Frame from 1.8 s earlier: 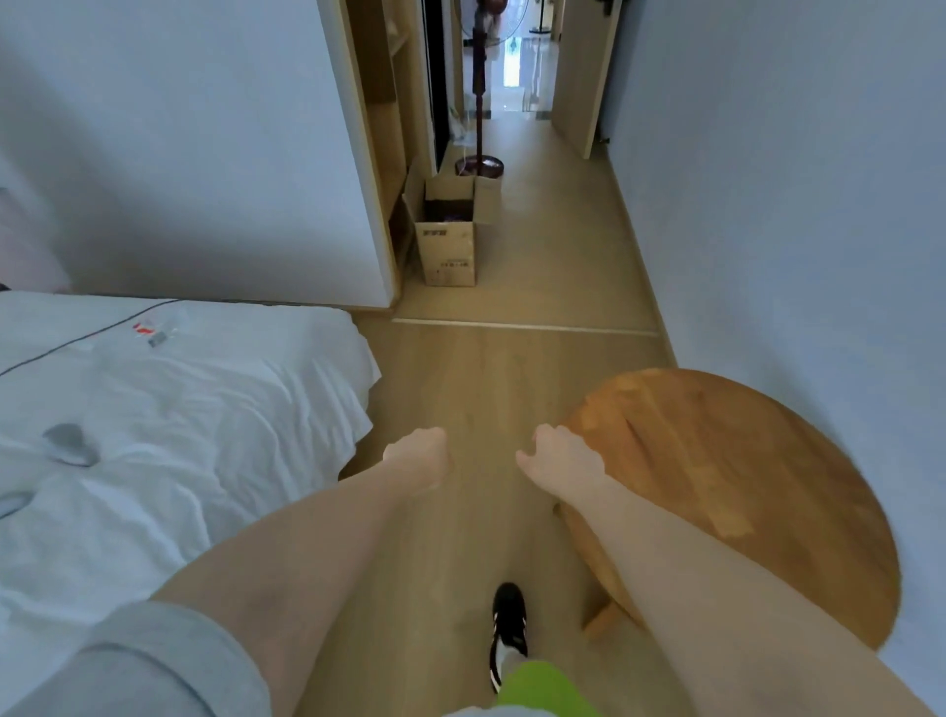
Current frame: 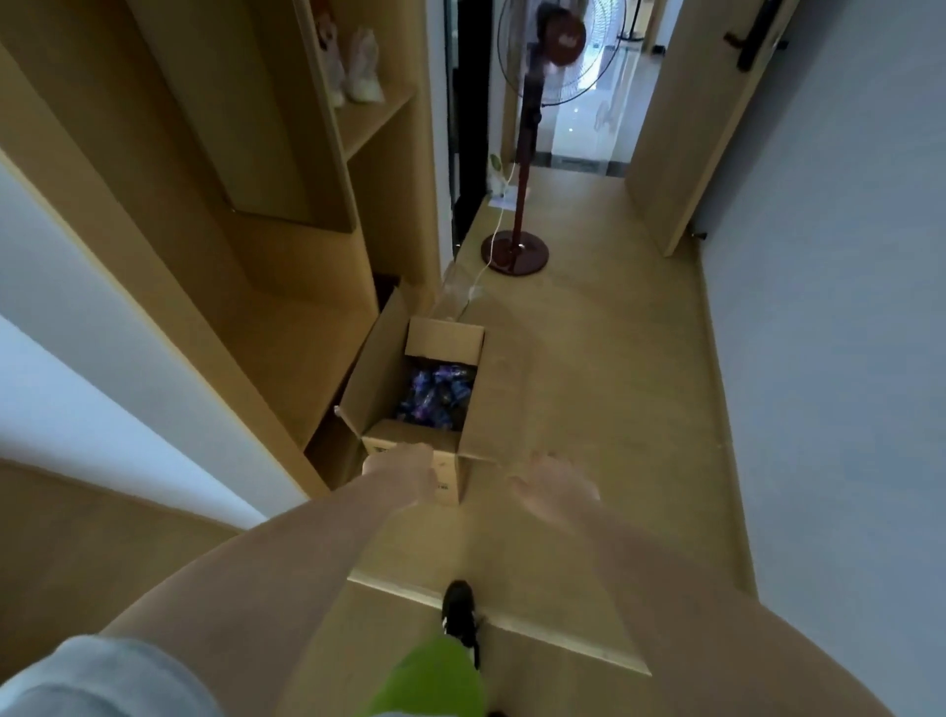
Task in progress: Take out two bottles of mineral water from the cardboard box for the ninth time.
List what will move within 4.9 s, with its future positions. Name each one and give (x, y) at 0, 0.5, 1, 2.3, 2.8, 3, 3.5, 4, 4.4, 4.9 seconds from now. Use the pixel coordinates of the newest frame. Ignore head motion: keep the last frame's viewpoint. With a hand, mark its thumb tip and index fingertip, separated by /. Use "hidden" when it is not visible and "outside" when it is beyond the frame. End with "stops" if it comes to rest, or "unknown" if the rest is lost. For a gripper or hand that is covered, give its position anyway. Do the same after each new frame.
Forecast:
clear water bottle with purple cap: hidden hidden hidden (423, 400) (421, 395) (424, 393) (437, 379) (423, 414) (421, 423) (428, 415)
clear water bottle with purple cap: hidden hidden hidden (401, 407) (401, 407) (401, 407) (401, 407) (401, 407) (400, 415) (437, 382)
left hand: (428, 470)/(423, 467) (438, 310)/(434, 318) (412, 297)/(409, 309) (439, 409)/(443, 412) (441, 414)/(441, 418) (444, 405)/(432, 412) (442, 369)/(425, 384) (429, 406)/(416, 420) (428, 417)/(415, 425) (430, 404)/(420, 421)

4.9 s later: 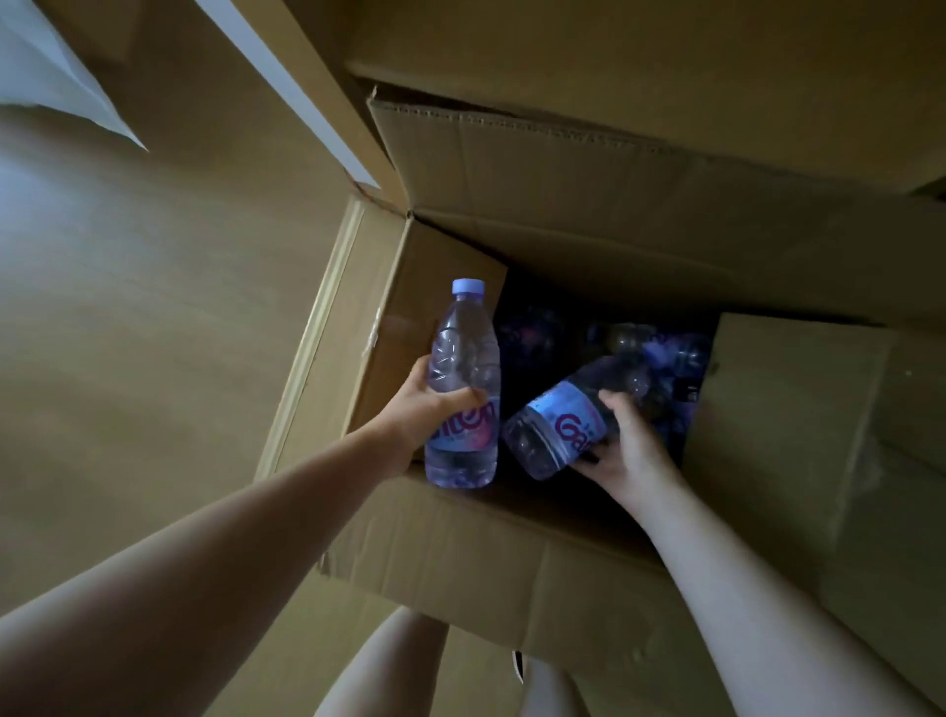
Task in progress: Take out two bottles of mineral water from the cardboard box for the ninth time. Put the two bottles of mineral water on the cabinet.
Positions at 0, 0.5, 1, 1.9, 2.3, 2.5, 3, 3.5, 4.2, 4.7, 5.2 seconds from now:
clear water bottle with purple cap: (464, 387) (416, 451) hidden hidden hidden hidden hidden outside outside outside outside
clear water bottle with purple cap: (579, 415) (579, 540) hidden hidden hidden hidden hidden hidden outside outside outside
left hand: (485, 395)/(463, 364) (412, 455)/(486, 462) unknown
right hand: (590, 397)/(582, 393) (548, 464)/(530, 415) unknown

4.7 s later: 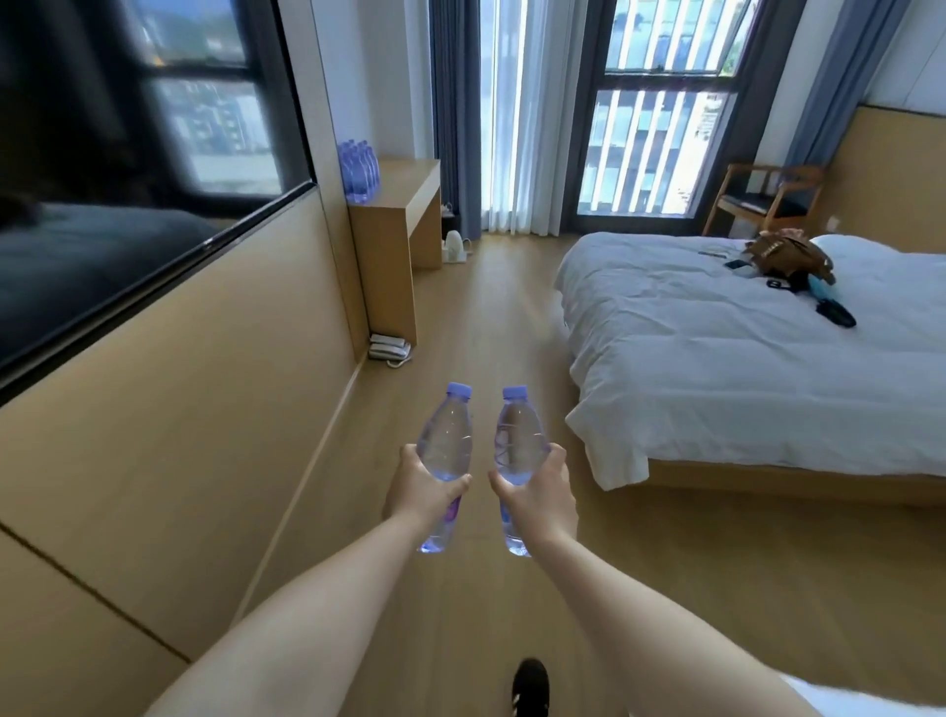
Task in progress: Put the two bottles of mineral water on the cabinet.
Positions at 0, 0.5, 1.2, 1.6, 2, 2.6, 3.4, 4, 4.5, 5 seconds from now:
clear water bottle with purple cap: (443, 467) (453, 302) (455, 225) (460, 189) (444, 182) (413, 181) (378, 190) (371, 191) stops
clear water bottle with purple cap: (520, 469) (515, 323) (493, 245) (486, 214) (470, 201) (429, 196) (378, 210) (368, 209) stops
left hand: (472, 473)/(429, 454) (476, 286)/(450, 277) (468, 204)/(453, 204) (473, 171)/(458, 171) (456, 162)/(443, 165) (426, 158)/(415, 161) (390, 165)/(388, 163) (387, 165)/(382, 167) (386, 165)/(380, 172) (382, 162)/(378, 162)
right hand: (490, 461)/(542, 445) (501, 278)/(530, 274) (478, 201)/(495, 201) (475, 172)/(490, 173) (463, 161)/(474, 161) (429, 153)/(436, 154) (392, 160)/(389, 159) stops

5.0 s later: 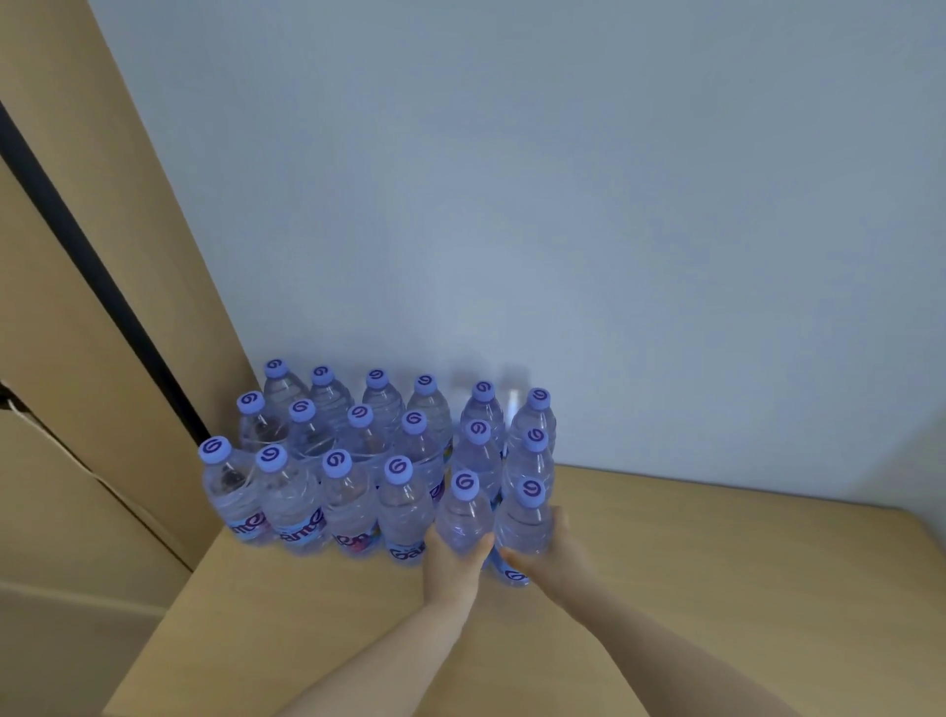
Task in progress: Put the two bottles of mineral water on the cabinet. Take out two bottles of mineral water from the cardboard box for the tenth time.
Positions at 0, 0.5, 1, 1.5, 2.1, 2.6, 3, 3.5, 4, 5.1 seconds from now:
clear water bottle with purple cap: (464, 522) (470, 527) (477, 526) (470, 497) (470, 497) (470, 497) hidden hidden hidden hidden
clear water bottle with purple cap: (522, 532) (534, 535) (547, 537) (534, 501) (534, 501) (534, 501) hidden hidden hidden hidden
left hand: (491, 535)/(463, 518) (491, 533)/(457, 521) (491, 533)/(456, 527) (433, 558)/(436, 565) (208, 705)/(216, 708) outside unknown
right hand: (499, 544)/(529, 531) (500, 537)/(536, 532) (501, 544)/(542, 538) (532, 587)/(547, 581) (344, 669)/(362, 644) outside outside outside outside outside

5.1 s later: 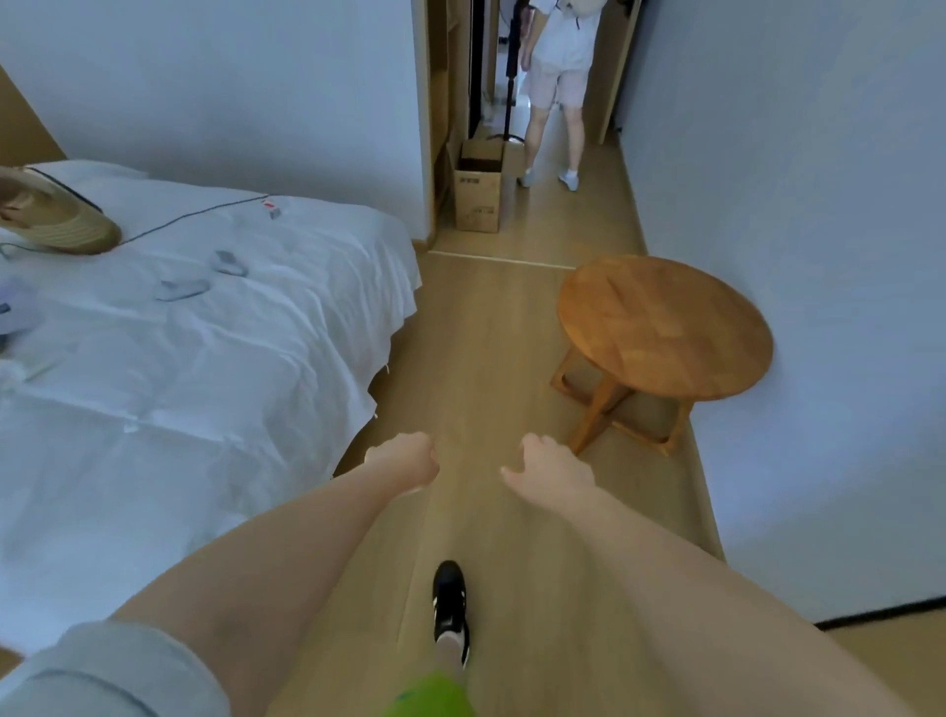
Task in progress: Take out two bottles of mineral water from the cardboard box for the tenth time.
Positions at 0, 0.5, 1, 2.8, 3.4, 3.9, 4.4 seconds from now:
left hand: (421, 454)/(422, 464) (452, 273)/(451, 282) (461, 184)/(460, 195) unknown
right hand: (502, 464)/(524, 452) (502, 269)/(518, 271) (502, 183)/(513, 187) unknown

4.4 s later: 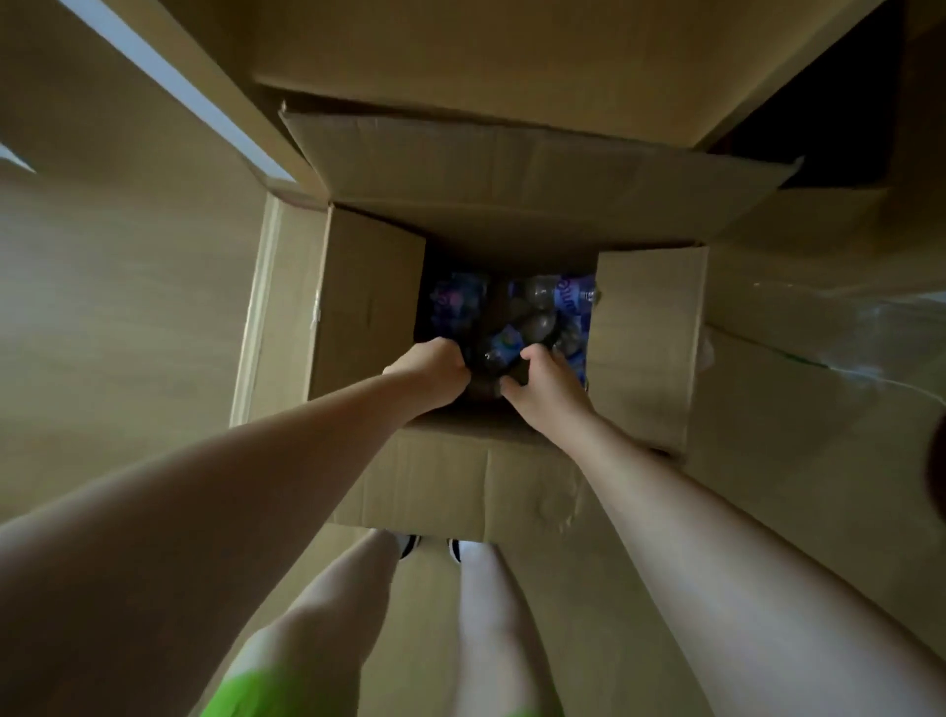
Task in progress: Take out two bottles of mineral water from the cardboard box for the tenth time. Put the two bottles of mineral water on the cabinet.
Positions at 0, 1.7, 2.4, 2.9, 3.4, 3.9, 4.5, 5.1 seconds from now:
clear water bottle with purple cap: (455, 308) (444, 359) (415, 332) (458, 315) (468, 316) (383, 304) outside hidden
clear water bottle with purple cap: (464, 284) (464, 284) (448, 286) (469, 308) (497, 338) (461, 327) hidden hidden
left hand: (459, 365)/(459, 376) (465, 344)/(449, 352) (430, 335)/(425, 327) (471, 320)/(460, 312) (482, 313)/(467, 312) (398, 304)/(394, 295) unknown
right hand: (500, 374)/(522, 356) (478, 355)/(475, 336) (449, 333)/(445, 297) unknown

